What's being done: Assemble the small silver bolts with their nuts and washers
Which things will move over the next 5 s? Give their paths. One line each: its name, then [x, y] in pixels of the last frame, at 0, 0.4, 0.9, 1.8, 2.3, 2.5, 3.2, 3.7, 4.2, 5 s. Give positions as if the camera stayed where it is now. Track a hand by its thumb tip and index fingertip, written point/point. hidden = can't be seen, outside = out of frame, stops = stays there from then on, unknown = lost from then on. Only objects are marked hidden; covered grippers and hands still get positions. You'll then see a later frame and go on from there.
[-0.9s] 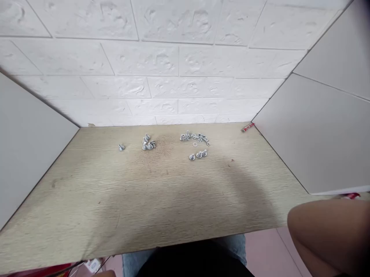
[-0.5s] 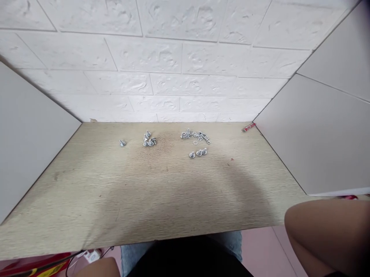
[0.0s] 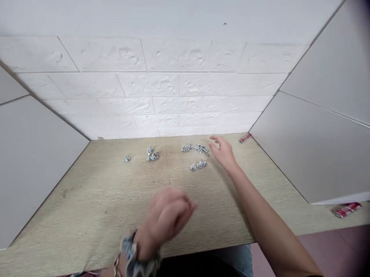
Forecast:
small silver bolt: hidden [204, 153] [205, 150] [177, 156] [179, 158] [181, 159] [185, 160] [187, 163] stops
flat silver washer: [197, 155] [197, 155] [197, 155] [197, 155] [200, 157] [201, 157] [186, 160] hidden hidden hidden
small silver lock washer: hidden hidden hidden hidden hidden hidden [197, 151] [187, 161] stops
left hand: [191, 200]/[190, 204] [186, 156]/[190, 168] [184, 158]/[188, 164] [176, 156]/[180, 157] [181, 159]/[178, 156] [186, 160]/[182, 159] [189, 161]/[188, 160] [190, 164]/[192, 168] stops
right hand: [211, 144]/[208, 141] [204, 153]/[205, 155] [205, 151]/[205, 154] [207, 156]/[198, 154] [202, 159]/[198, 157] [203, 160]/[200, 160] [199, 153]/[195, 151] [191, 163]/[183, 160] [189, 168]/[182, 161] [192, 162]/[185, 155]

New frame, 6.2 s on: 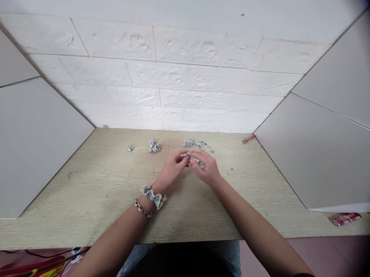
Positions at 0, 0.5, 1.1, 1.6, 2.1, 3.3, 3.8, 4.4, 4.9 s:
small silver bolt: [185, 155] [187, 156] [187, 154] [187, 154] [189, 156] hidden [184, 152] [186, 159] [189, 164]
small silver nut: [212, 152] [212, 150] [190, 152] [190, 154] [189, 155] hidden [185, 152] [187, 158] [190, 165]
left hand: [190, 157]/[190, 152] [190, 158]/[189, 162] [188, 157]/[190, 153] [188, 157]/[191, 153] [190, 159]/[193, 154] [194, 163]/[195, 168] [190, 154]/[188, 147] [188, 155]/[192, 157] [190, 157]/[188, 146]
right hand: [192, 161]/[187, 155] [210, 151]/[210, 150] [194, 152]/[189, 150] [191, 156]/[187, 152] [190, 157]/[188, 151] [190, 155]/[187, 143] [194, 154]/[189, 150] [188, 158]/[186, 157] [180, 172]/[179, 152]

